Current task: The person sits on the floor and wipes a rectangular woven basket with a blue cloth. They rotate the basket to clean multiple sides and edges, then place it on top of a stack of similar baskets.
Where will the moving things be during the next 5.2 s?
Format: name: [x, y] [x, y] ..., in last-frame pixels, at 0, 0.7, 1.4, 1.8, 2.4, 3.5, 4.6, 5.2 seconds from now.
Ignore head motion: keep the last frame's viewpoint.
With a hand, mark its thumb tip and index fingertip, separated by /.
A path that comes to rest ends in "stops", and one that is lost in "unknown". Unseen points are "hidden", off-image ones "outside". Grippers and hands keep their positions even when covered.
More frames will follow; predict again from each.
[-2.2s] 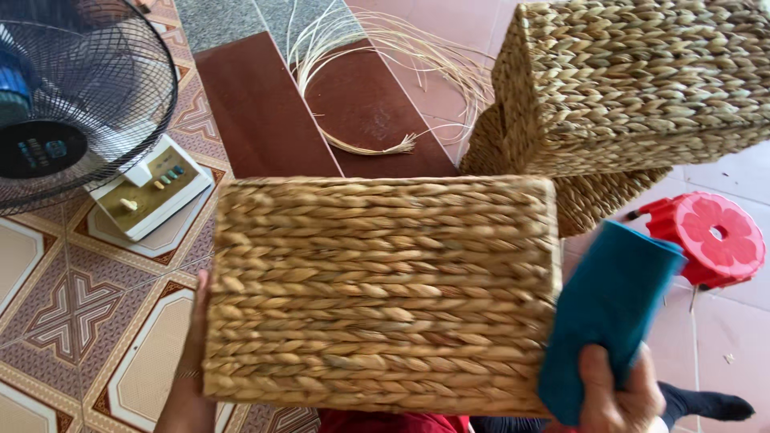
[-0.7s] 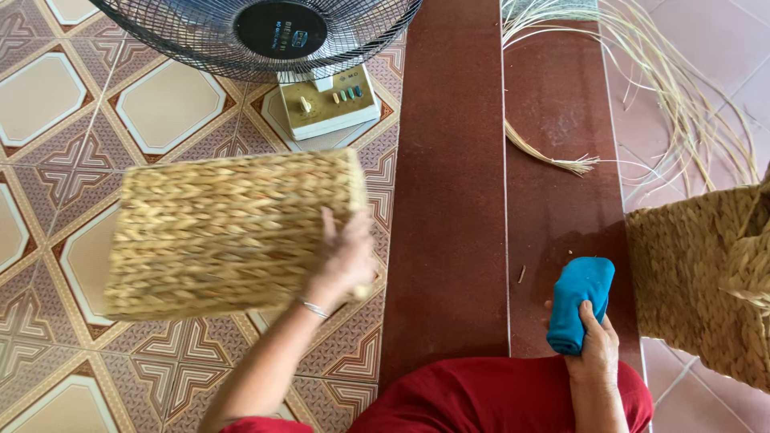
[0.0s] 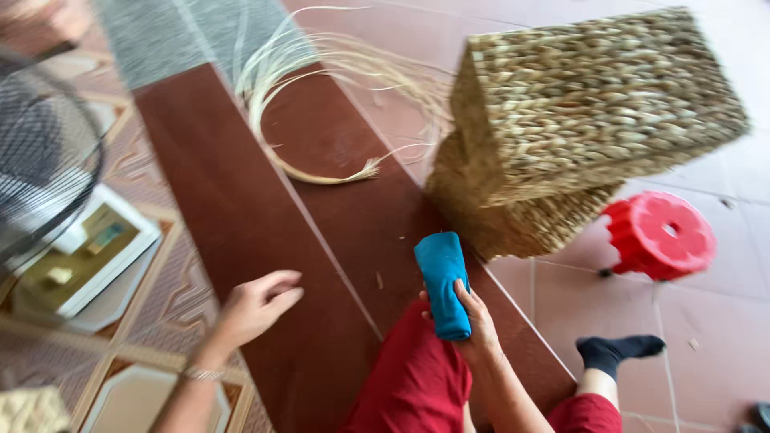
rectangular woven basket: [592, 106] [562, 110] [562, 115] [534, 155] [455, 356] [489, 352] [484, 324] [486, 324]
blue cloth: [443, 284] [617, 268] [731, 172] [754, 230] outside [424, 328] [497, 269] [401, 315]
left hand: [294, 296]/[293, 277] [489, 141]/[465, 127] [460, 163]/[440, 134] [418, 207]/[389, 170] [346, 362]/[334, 294] [374, 354]/[368, 314] [413, 304]/[397, 258] [409, 309]/[395, 263]
right hand: [462, 282]/[442, 276] [630, 260]/[616, 251] [732, 160]/[739, 152] [757, 245]/[750, 225] outside/[592, 415] [454, 388]/[455, 351] [507, 300]/[510, 278] [433, 354]/[430, 329]

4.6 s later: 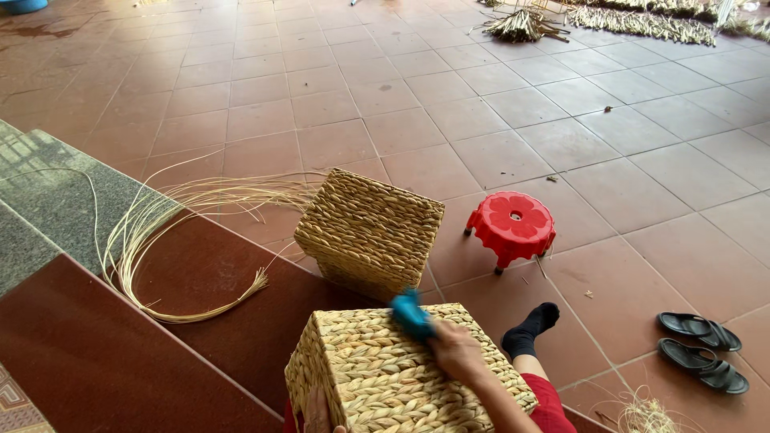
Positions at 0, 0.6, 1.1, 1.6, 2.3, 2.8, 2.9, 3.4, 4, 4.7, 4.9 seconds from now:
rectangular woven basket: [403, 373] [405, 373] [400, 374] [397, 387] [392, 397] [388, 399] [388, 401] [387, 393] [382, 386] [411, 385] [414, 384]
blue cloth: [410, 315] [336, 409] [427, 350] [445, 312] [445, 354] [366, 403] [361, 406] [483, 355] [473, 333] [523, 353] [524, 357]
left hand: [341, 391]/[313, 354] [340, 398]/[315, 359] [343, 394]/[316, 354] [329, 414]/[310, 376] outside/[302, 405] [268, 424]/[276, 414] [269, 413]/[286, 409] [305, 394]/[298, 377] [316, 396]/[339, 382] outside/[413, 403] [314, 390]/[305, 343]
right hand: [431, 338]/[425, 317] [384, 431]/[369, 406] [447, 394]/[441, 373] [454, 328]/[457, 314] [467, 384]/[464, 359] outside/[402, 402] outside/[389, 408] [491, 382]/[496, 362] [484, 363]/[484, 342] [505, 400]/[536, 364] [502, 404]/[530, 367]

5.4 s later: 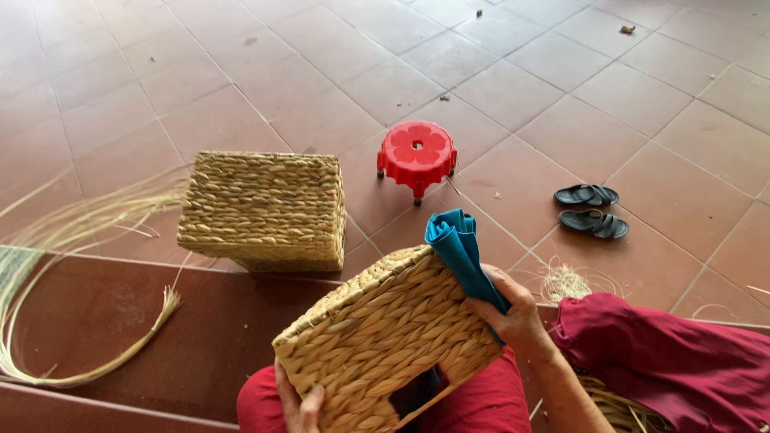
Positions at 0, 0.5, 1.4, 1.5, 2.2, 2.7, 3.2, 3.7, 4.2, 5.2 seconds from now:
rectangular woven basket: [385, 343] [396, 344] [409, 312] [407, 309] [399, 309] [403, 325] [393, 309] [395, 288] [399, 304] [392, 287]
blue cloth: [461, 255] [462, 252] [332, 376] [333, 377] [312, 406] [402, 245] [429, 217] [307, 371] [368, 266] [308, 332]
left hand: [321, 384]/[283, 346] [333, 336]/[340, 311] [305, 322]/[330, 302] [305, 324]/[327, 302] [296, 319]/[325, 302] [303, 316]/[326, 301] [306, 301]/[327, 288] [289, 306]/[319, 292] [299, 299]/[323, 286] [291, 301]/[314, 289]
right hand: [470, 301]/[474, 265] [479, 302]/[473, 268] [373, 393]/[355, 372] [368, 402]/[357, 378] [352, 414]/[329, 400] [437, 293]/[424, 262] [452, 251]/[446, 226] [346, 374]/[330, 362] [406, 310]/[394, 279] [362, 341]/[346, 322]

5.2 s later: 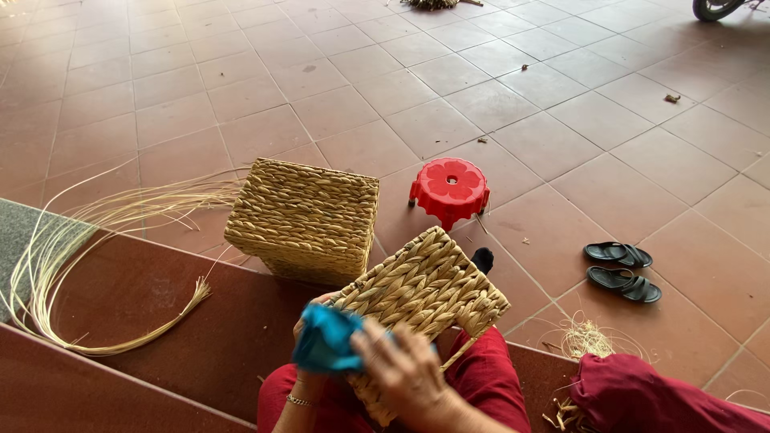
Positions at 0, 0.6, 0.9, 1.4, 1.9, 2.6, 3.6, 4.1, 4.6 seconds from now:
rectangular woven basket: [411, 310] [385, 338] [337, 349] [353, 346] [353, 335] [365, 335] [363, 336] [376, 329] [358, 345]
blue cloth: [327, 338] [463, 278] [422, 299] [396, 298] [426, 289] [342, 305] [460, 303] [317, 324] [477, 310]
left hand: [314, 307]/[336, 300] [278, 333]/[308, 323] [227, 356]/[256, 341] [229, 354]/[247, 354] [363, 304]/[325, 263] [315, 316]/[297, 285] [337, 321]/[316, 280] [325, 315]/[305, 277] [335, 313]/[314, 275]
right hand: [377, 357]/[365, 335] [468, 289]/[460, 286] [432, 327]/[430, 313] [413, 339]/[412, 309] [439, 321]/[441, 305] [371, 346]/[372, 313] [461, 329]/[468, 311] [355, 358]/[349, 330] [477, 330]/[480, 321]

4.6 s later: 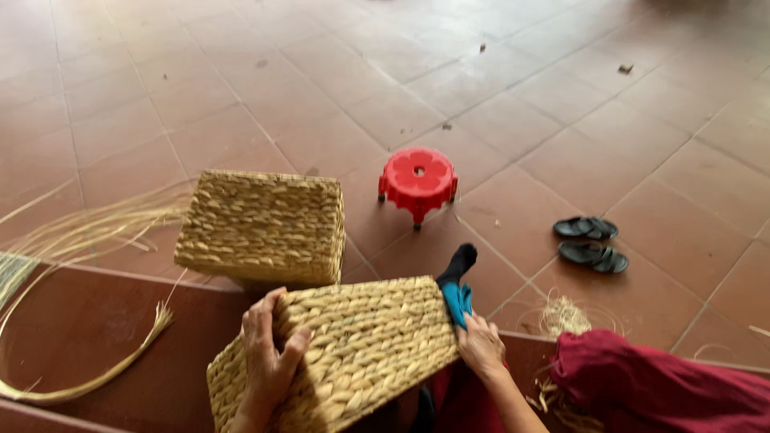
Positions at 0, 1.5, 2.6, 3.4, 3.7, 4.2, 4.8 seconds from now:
rectangular woven basket: [337, 355] [385, 353] [415, 342] [411, 344] [402, 346] [414, 328] [413, 307]
blue cloth: [456, 301] [542, 287] [402, 332] [506, 303] [481, 276] [352, 320] [338, 337]
left hand: [306, 329]/[280, 290] [256, 375]/[242, 310] [363, 317]/[372, 281] [329, 298]/[333, 285] [320, 334]/[324, 321] [313, 325]/[333, 313] [321, 298]/[339, 289]
right hand: [457, 321]/[459, 311] [547, 295]/[542, 286] [424, 401]/[424, 350] [510, 314]/[507, 302] [488, 291]/[497, 267] [396, 345]/[379, 321] [381, 376]/[368, 346]

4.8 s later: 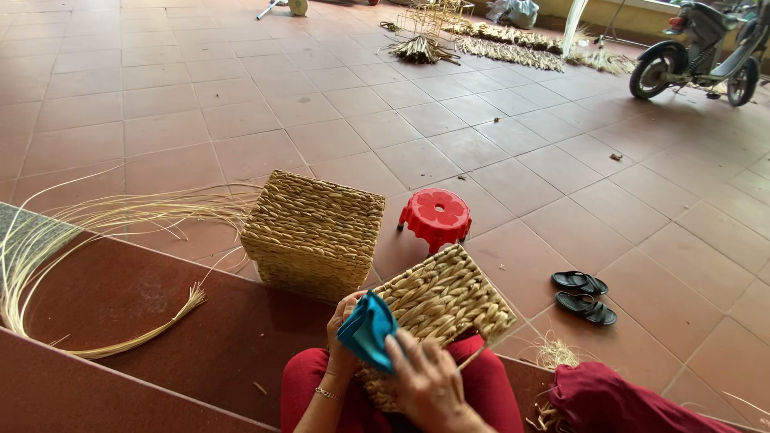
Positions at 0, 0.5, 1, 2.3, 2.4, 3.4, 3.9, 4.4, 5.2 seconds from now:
rectangular woven basket: [431, 319] [422, 328] [413, 323] [381, 325] [385, 321] [388, 311] [380, 333] [392, 331] [378, 324]
blue cloth: [368, 330] [431, 277] [483, 256] [422, 249] [437, 247] [350, 339] [421, 253] [368, 285] [406, 263]
left hand: [350, 298]/[365, 293] [368, 290]/[384, 287] [365, 289]/[379, 285] [310, 301]/[326, 298] [308, 301]/[326, 299] [293, 301]/[314, 297] [304, 307]/[324, 302] [304, 314]/[321, 309] [297, 306]/[316, 301]
right hand: [401, 372]/[395, 340] [441, 317]/[448, 285] [487, 285]/[496, 263] [443, 277]/[444, 255] [448, 274]/[453, 253] [370, 369]/[370, 336] [432, 278]/[438, 256] [403, 311]/[397, 289] [434, 292]/[427, 267]

